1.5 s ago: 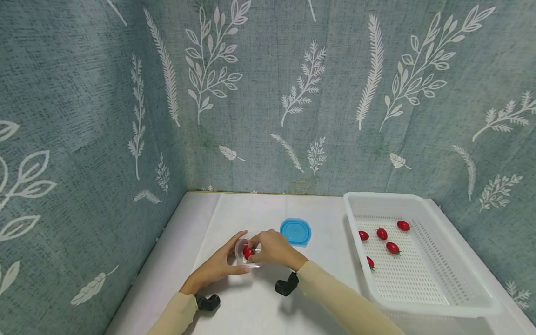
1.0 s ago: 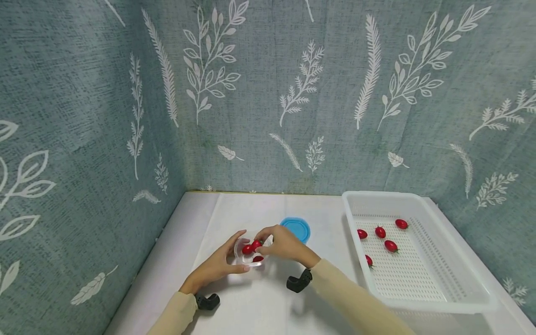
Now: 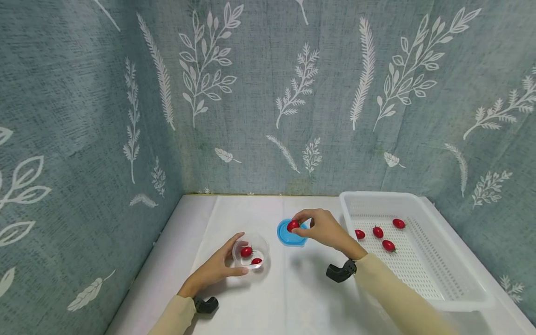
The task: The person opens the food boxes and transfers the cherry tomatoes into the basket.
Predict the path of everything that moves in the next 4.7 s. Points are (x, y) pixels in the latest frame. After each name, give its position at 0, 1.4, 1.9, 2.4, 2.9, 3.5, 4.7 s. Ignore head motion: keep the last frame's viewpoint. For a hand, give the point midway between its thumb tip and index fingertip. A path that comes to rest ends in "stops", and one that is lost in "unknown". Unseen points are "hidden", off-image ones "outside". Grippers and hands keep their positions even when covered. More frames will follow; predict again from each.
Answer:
red cherry tomato: (293, 226) (385, 227) (402, 235) (410, 258) stops
right hand: (285, 227) (374, 228) (392, 234) (387, 232) (353, 221) (309, 221) (250, 246)

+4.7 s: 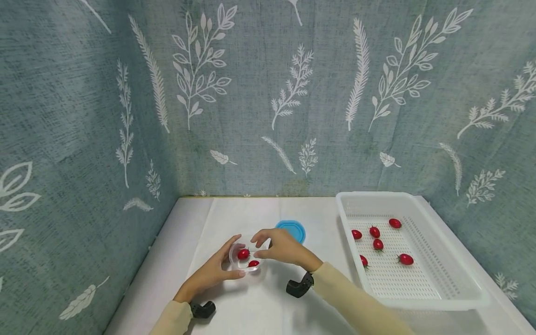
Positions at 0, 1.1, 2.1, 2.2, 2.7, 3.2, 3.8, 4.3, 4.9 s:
red cherry tomato: (243, 253) (243, 254) (242, 263) (242, 263) (242, 263) (243, 258) (248, 247) (260, 237) (281, 230)
right hand: (246, 248) (241, 254) (235, 262) (236, 262) (237, 262) (235, 258) (240, 249) (250, 239) (272, 232)

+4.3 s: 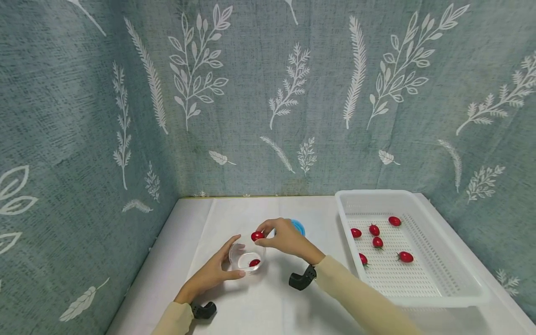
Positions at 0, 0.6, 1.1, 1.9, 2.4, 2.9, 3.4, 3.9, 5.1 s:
red cherry tomato: (258, 236) (279, 230) (306, 222) (358, 227) (373, 234) (372, 250) stops
right hand: (249, 239) (270, 232) (297, 225) (349, 229) (364, 235) (366, 231) (339, 224) (312, 229) (249, 248)

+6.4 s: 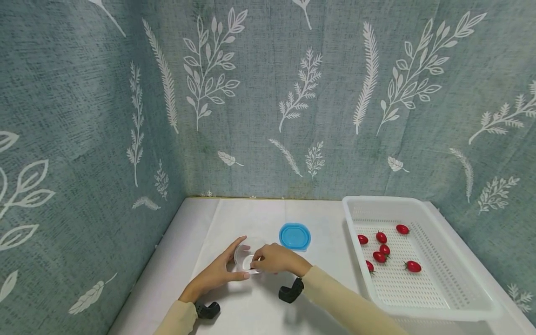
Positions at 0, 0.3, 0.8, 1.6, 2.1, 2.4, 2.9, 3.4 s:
red cherry tomato: (252, 266) (250, 266) (252, 263) (262, 250) (283, 238) (306, 232) (341, 228) (371, 235)
right hand: (245, 266) (243, 265) (245, 263) (254, 250) (274, 238) (297, 233) (332, 228) (361, 236)

